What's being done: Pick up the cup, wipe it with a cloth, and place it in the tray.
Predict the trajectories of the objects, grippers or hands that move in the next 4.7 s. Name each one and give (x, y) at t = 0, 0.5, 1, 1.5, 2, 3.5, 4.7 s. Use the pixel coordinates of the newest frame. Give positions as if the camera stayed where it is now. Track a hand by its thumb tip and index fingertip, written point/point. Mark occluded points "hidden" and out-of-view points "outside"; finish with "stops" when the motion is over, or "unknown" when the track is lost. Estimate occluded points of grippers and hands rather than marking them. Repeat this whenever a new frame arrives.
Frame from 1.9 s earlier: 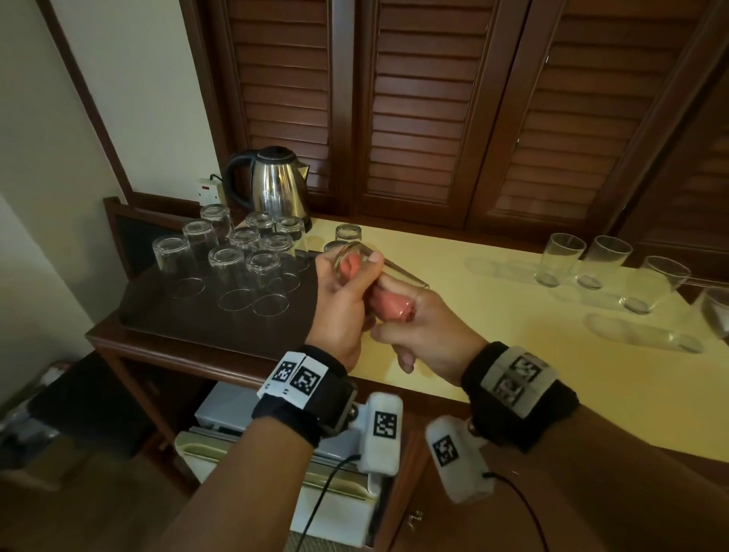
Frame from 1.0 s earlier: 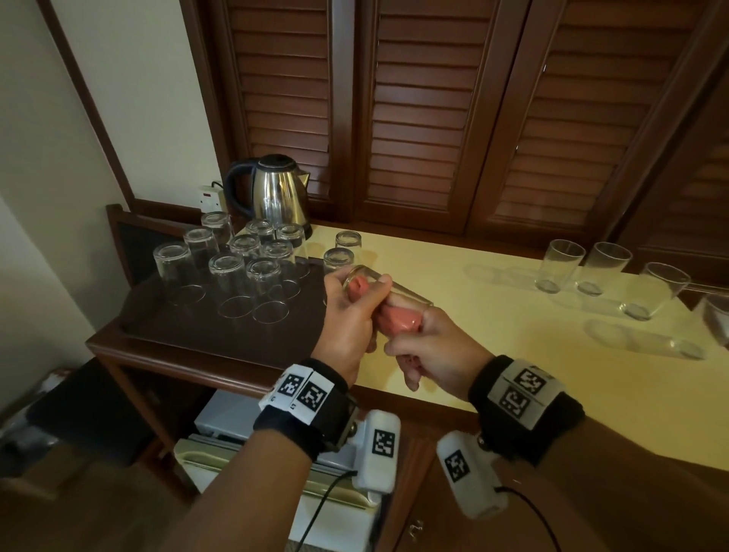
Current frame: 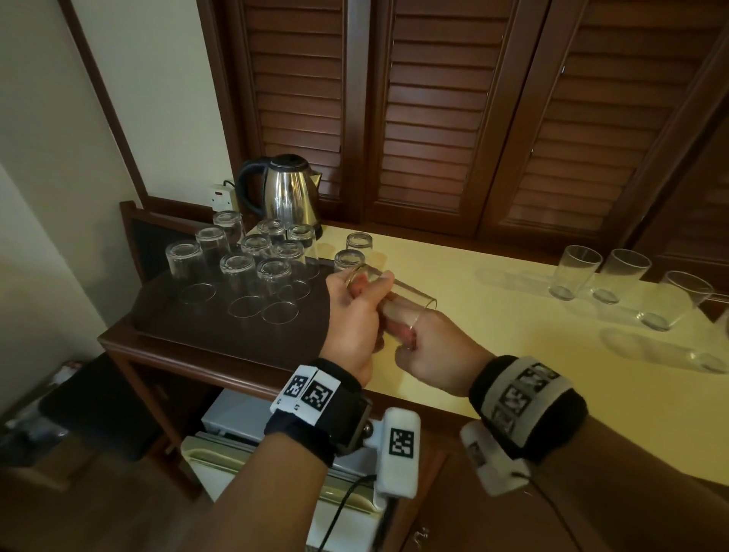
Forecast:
right hand: (399, 344)/(360, 298) (393, 355)/(366, 295) (395, 344)/(367, 284) (404, 355)/(359, 324) (391, 348)/(361, 295) (398, 354)/(367, 310) (390, 363)/(365, 301)

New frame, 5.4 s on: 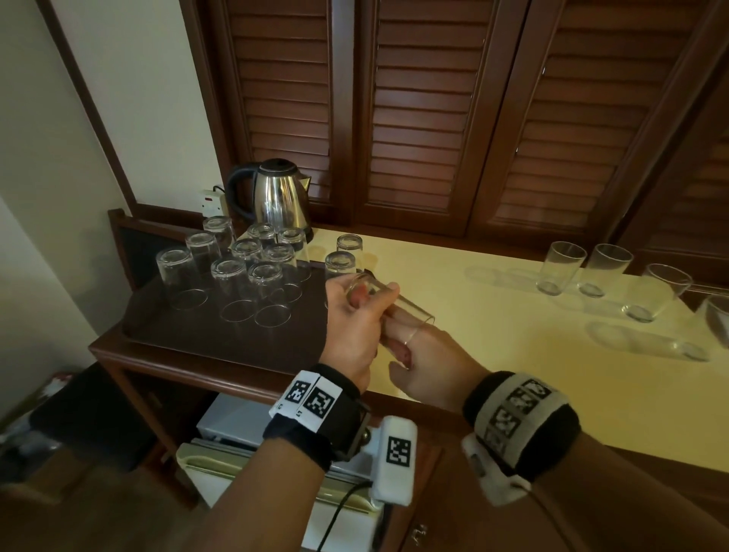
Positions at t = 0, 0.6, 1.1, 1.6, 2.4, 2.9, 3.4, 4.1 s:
clear drinking glass: (388, 306) (389, 303) (377, 303) (382, 304) (374, 303) (367, 298) hidden hidden
red cloth: (391, 330) (398, 320) (379, 317) (388, 329) (381, 329) (378, 320) hidden hidden
left hand: (391, 287)/(366, 278) (391, 281)/(365, 278) (381, 272)/(354, 278) (388, 286)/(363, 276) (373, 285)/(353, 280) (354, 276)/(362, 290) unknown
right hand: (392, 358)/(362, 337) (384, 350)/(358, 304) (390, 343)/(355, 325) (386, 351)/(356, 326) (377, 347)/(343, 316) (360, 346)/(356, 285) unknown

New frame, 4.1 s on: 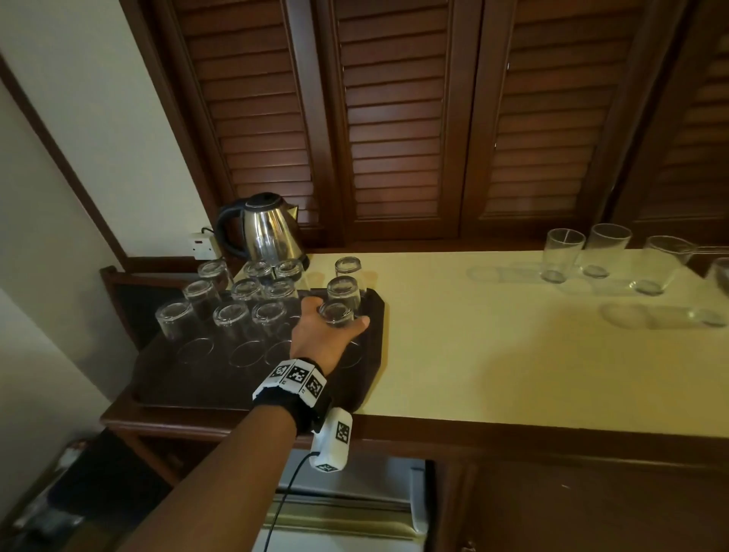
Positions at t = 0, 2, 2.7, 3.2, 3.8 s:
clear drinking glass: (560, 255) hidden (380, 388) (351, 377) (356, 376)
red cloth: hidden hidden (396, 352) (381, 354) (374, 336)

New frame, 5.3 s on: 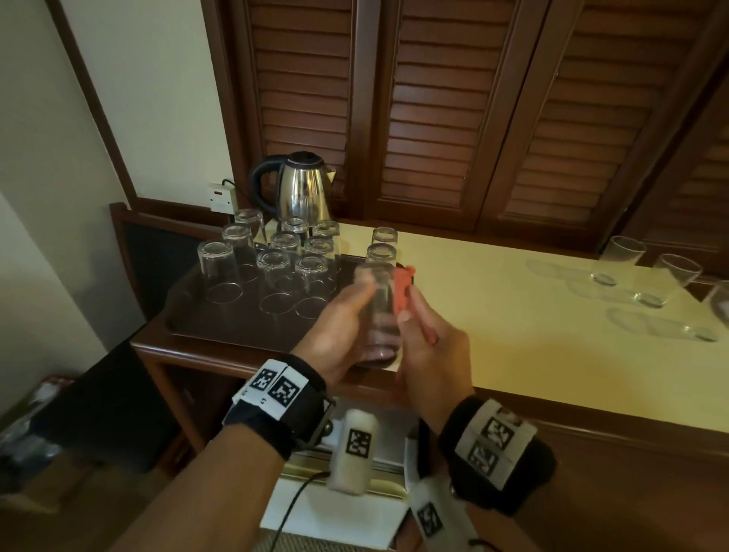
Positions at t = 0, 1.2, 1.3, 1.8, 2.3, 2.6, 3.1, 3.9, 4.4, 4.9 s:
clear drinking glass: (377, 313) (373, 300) (380, 308) (380, 307) (377, 301) (385, 307) (387, 305) (393, 302) (389, 306) (387, 296)
red cloth: (404, 295) (405, 290) (414, 294) (409, 295) (411, 302) (418, 301) (421, 300) (429, 309) (421, 293) (421, 286)
left hand: (372, 273)/(400, 293) (386, 269)/(401, 285) (384, 267)/(407, 288) (384, 266)/(408, 281) (390, 268)/(412, 285) (392, 274)/(412, 291) (398, 272)/(418, 288) (406, 272)/(426, 293) (407, 270)/(424, 286) (407, 267)/(415, 276)
right hand: (404, 304)/(402, 275) (407, 304)/(408, 270) (411, 304)/(411, 273) (406, 314)/(415, 273) (409, 322)/(414, 284) (414, 317)/(418, 281) (417, 315)/(422, 279) (424, 318)/(424, 288) (423, 307)/(425, 273) (423, 300)/(429, 264)

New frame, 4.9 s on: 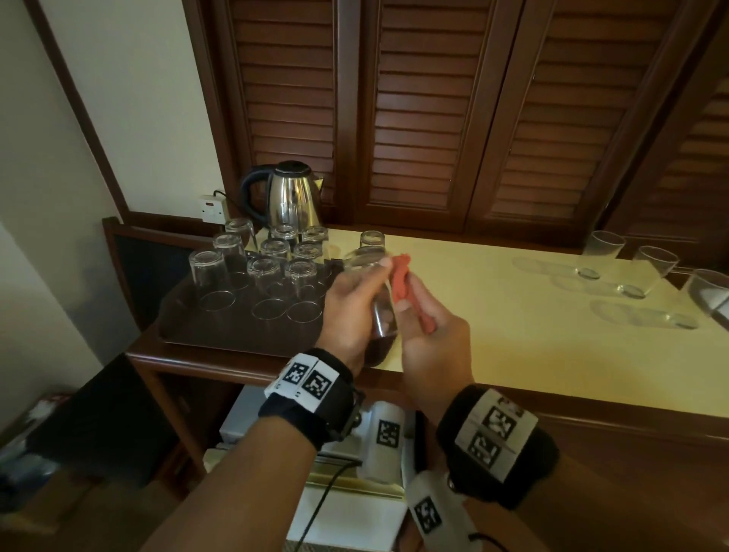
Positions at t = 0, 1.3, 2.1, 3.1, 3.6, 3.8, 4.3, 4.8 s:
clear drinking glass: (371, 296) (375, 295) (372, 300) (378, 318) (340, 315) (332, 315) (338, 315) (348, 314)
red cloth: (402, 285) (405, 279) (403, 284) (397, 269) (355, 286) (345, 295) (348, 294) (353, 296)
left hand: (388, 266)/(398, 276) (392, 270)/(402, 283) (385, 270)/(399, 278) (396, 310)/(382, 298) (356, 336)/(330, 284) (352, 333)/(323, 286) (359, 329)/(330, 284) (372, 330)/(346, 290)
right hand: (405, 297)/(409, 263) (407, 291)/(407, 259) (405, 293)/(405, 258) (406, 272)/(391, 249) (373, 300)/(346, 285) (364, 303)/(340, 293) (373, 302)/(348, 295) (380, 305)/(354, 298)

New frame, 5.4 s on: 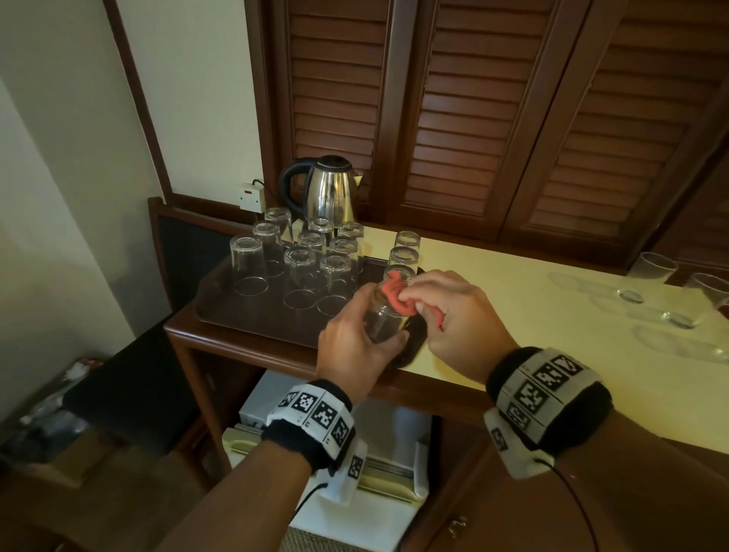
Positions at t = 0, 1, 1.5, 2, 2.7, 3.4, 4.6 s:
clear drinking glass: (386, 314) (375, 312) (372, 315) (337, 313) (369, 317) (375, 308) (424, 320)
red cloth: (400, 295) (385, 293) (370, 295) (379, 313) (377, 342) (382, 329) (424, 338)
left hand: (406, 333)/(381, 287) (397, 326)/(373, 282) (400, 323)/(373, 286) (328, 280)/(332, 296) (367, 292)/(352, 301) (362, 273)/(353, 282) (424, 288)/(400, 285)
right hand: (425, 309)/(399, 297) (413, 307)/(386, 296) (401, 309)/(372, 301) (381, 319)/(378, 305) (364, 370)/(334, 315) (381, 349)/(347, 304) (414, 366)/(393, 327)

